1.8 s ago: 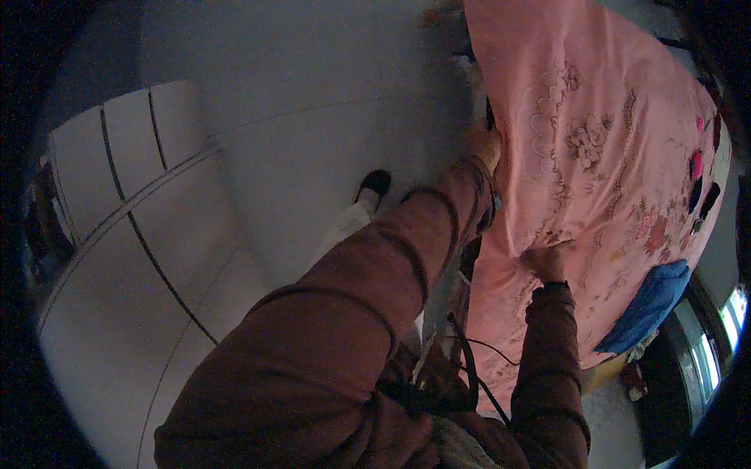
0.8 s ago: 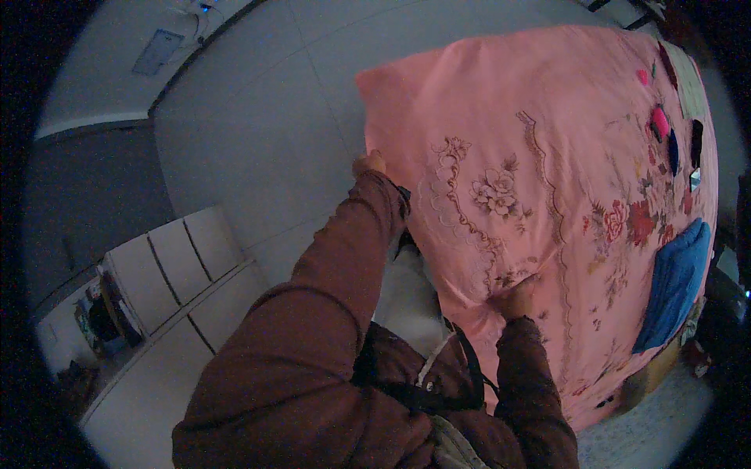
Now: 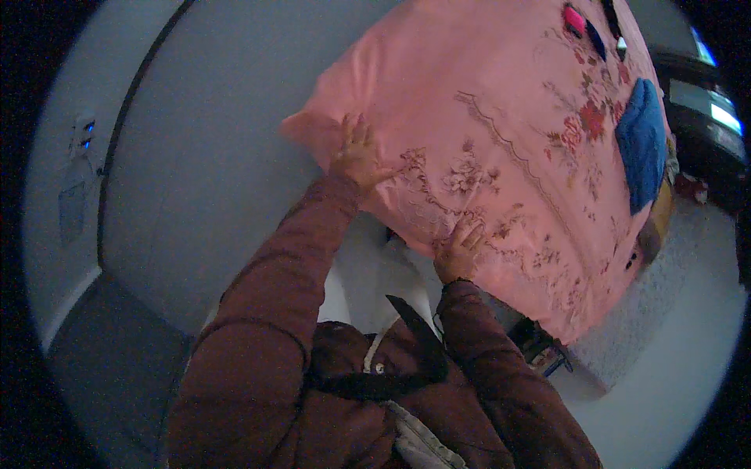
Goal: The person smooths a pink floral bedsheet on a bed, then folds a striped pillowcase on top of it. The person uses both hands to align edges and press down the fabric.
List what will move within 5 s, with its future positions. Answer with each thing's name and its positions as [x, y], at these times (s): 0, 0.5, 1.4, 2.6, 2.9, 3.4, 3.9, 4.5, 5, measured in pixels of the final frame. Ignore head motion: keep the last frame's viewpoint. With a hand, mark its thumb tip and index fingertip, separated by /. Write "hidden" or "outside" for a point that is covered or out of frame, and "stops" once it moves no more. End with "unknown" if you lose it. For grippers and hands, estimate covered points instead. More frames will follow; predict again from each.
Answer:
pink floral bedsheet: [516, 141] [535, 129] [521, 167] [500, 150] [496, 153] [496, 138] [497, 131] [539, 107] [533, 105]
left hand: [393, 164]/[370, 121] [378, 178]/[366, 143] [377, 196]/[361, 179] [387, 199]/[378, 184] [374, 190]/[367, 173] [386, 193]/[377, 184] [365, 185]/[368, 179] [477, 118]/[466, 113] [458, 125]/[454, 112]
right hand: [441, 239]/[465, 220] [434, 245]/[457, 221] [487, 122]/[515, 118] [453, 93]/[474, 87] [485, 141]/[502, 140] [416, 263]/[428, 278] [466, 146]/[492, 149] [419, 203]/[446, 226] [409, 206]/[435, 232]

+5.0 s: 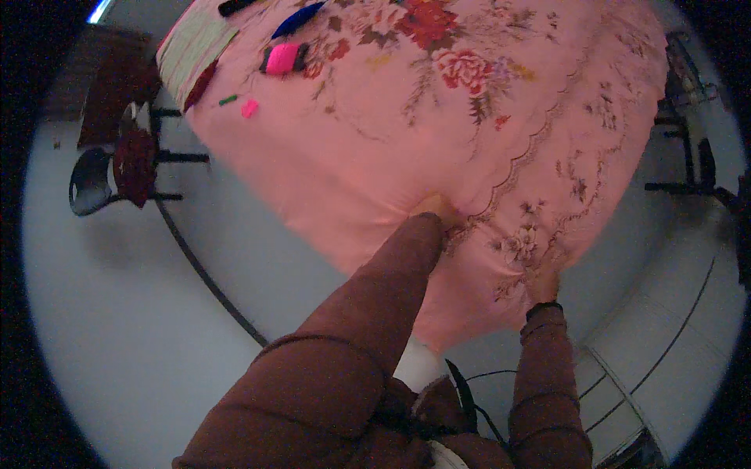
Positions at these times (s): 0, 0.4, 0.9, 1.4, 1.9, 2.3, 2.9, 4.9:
pink floral bedsheet: [428, 100] [428, 79] [433, 57] [427, 68] [424, 82] [420, 87] [381, 37] [393, 83]
left hand: [463, 219]/[447, 210] [452, 231]/[430, 228] [456, 236]/[435, 239] [447, 250]/[429, 241] [455, 240]/[436, 237] [468, 235]/[453, 234] [361, 113]/[359, 127] [339, 105]/[334, 116]
right hand: [527, 265]/[555, 244] [527, 268]/[548, 244] [446, 84]/[447, 48] [509, 69]/[519, 49] [571, 179]/[583, 166] [551, 274]/[557, 269] [422, 97]/[434, 75] [485, 324]/[501, 330]

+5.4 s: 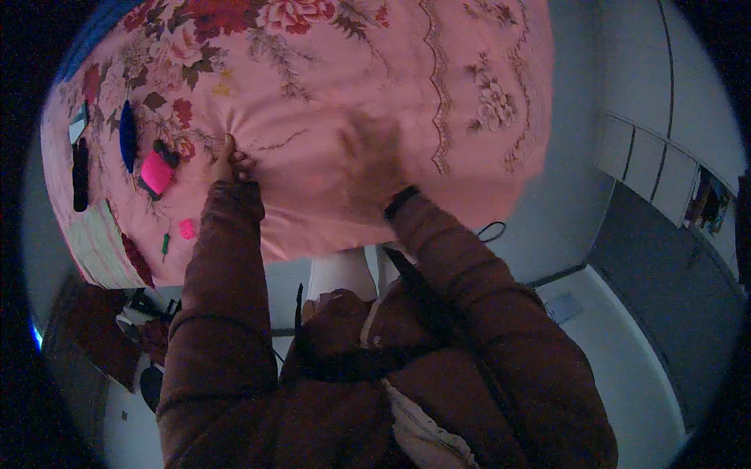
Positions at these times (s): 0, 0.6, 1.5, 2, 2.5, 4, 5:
pink floral bedsheet: [258, 82] [272, 88] [257, 123] [276, 91] [248, 102] [230, 138] [233, 152]
left hand: [227, 136]/[233, 148] [225, 134]/[230, 147] [322, 145]/[320, 163] [342, 149]/[331, 157] [361, 157]/[351, 153] [219, 232]/[222, 220] [221, 236]/[222, 223]
right hand: [346, 176]/[347, 142] [508, 191]/[524, 193] [508, 171]/[515, 164] [510, 183]/[507, 176] [297, 152]/[290, 125] [238, 175]/[229, 144] [338, 241]/[342, 227]

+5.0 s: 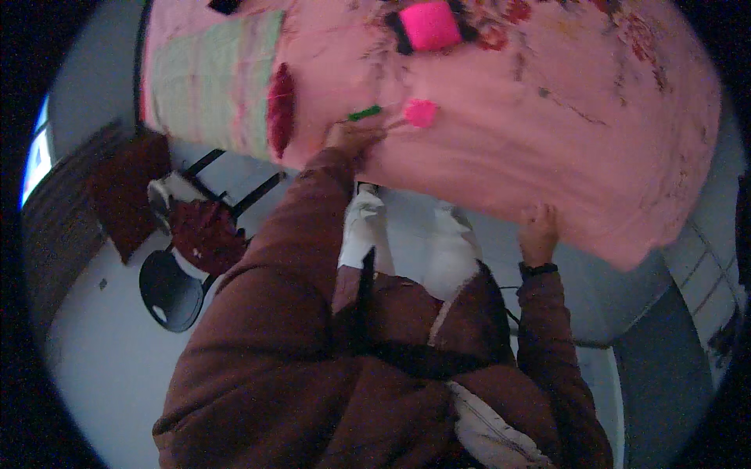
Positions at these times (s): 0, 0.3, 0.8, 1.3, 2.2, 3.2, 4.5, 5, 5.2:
pink floral bedsheet: [458, 70] [454, 73] [409, 45] [405, 66] [348, 6] outside [243, 112] stops
green striped pillowcase: [214, 82] [214, 82] [214, 82] [229, 86] [223, 86] [222, 88] [203, 107] [218, 91] [212, 94]
left hand: [374, 145]/[382, 132] [391, 156]/[401, 148] [376, 147]/[380, 149] [258, 48]/[265, 58] [269, 55]/[272, 69] [287, 63]/[294, 79] [185, 93]/[183, 112] stops
right hand: [525, 213]/[534, 202] [418, 165]/[434, 150] [426, 160]/[439, 145] [430, 166]/[450, 157] [391, 103]/[392, 116] [352, 71]/[369, 40] [293, 114]/[297, 89] [293, 115]/[304, 90] [298, 115]/[307, 94]

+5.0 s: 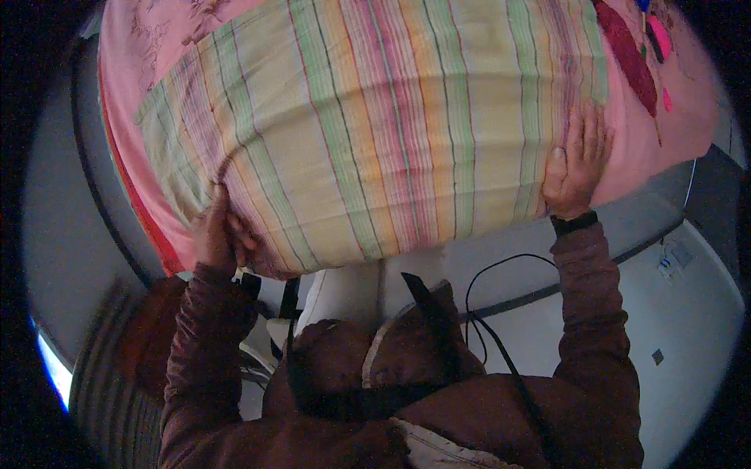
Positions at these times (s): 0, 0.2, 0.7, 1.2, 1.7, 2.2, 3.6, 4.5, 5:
pink floral bedsheet: [651, 135] [651, 135] [651, 135] outside outside outside outside stops
green striped pillowcase: [381, 129] [386, 129] [372, 81] [346, 96] [355, 102] [360, 91] [378, 93] [369, 106] [373, 81]
left hand: [218, 182]/[237, 221] [216, 180]/[237, 219] [240, 131]/[262, 148] [231, 199]/[237, 202] [284, 190]/[282, 181] [269, 203]/[272, 198] [353, 173]/[346, 106] [217, 187]/[194, 158] [299, 135]/[280, 76]
right hand: [563, 142]/[581, 102] [566, 141]/[591, 107] [563, 109]/[585, 94] [346, 155]/[342, 114] [549, 175]/[569, 161] [487, 164]/[502, 139] [369, 137]/[367, 100] [547, 142]/[569, 121] [375, 116]/[372, 56]

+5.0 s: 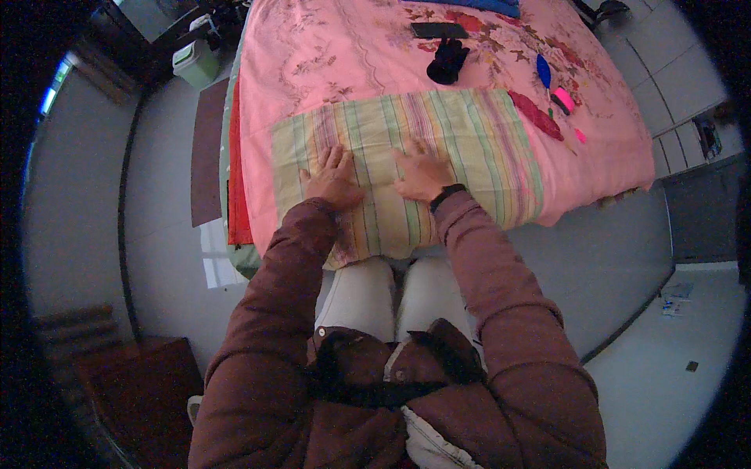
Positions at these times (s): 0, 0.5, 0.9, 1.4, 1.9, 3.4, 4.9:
left hand: [356, 189]/[349, 157] [292, 214]/[281, 184] [344, 209]/[333, 179] [326, 241]/[310, 212] [293, 244]/[278, 221] [286, 258]/[280, 236] [305, 273]/[306, 272]
right hand: [399, 184]/[398, 152] [499, 184]/[504, 160] [401, 209]/[397, 180] [453, 213]/[456, 191] [503, 200]/[506, 178] [534, 184]/[542, 180] [514, 233]/[514, 234]

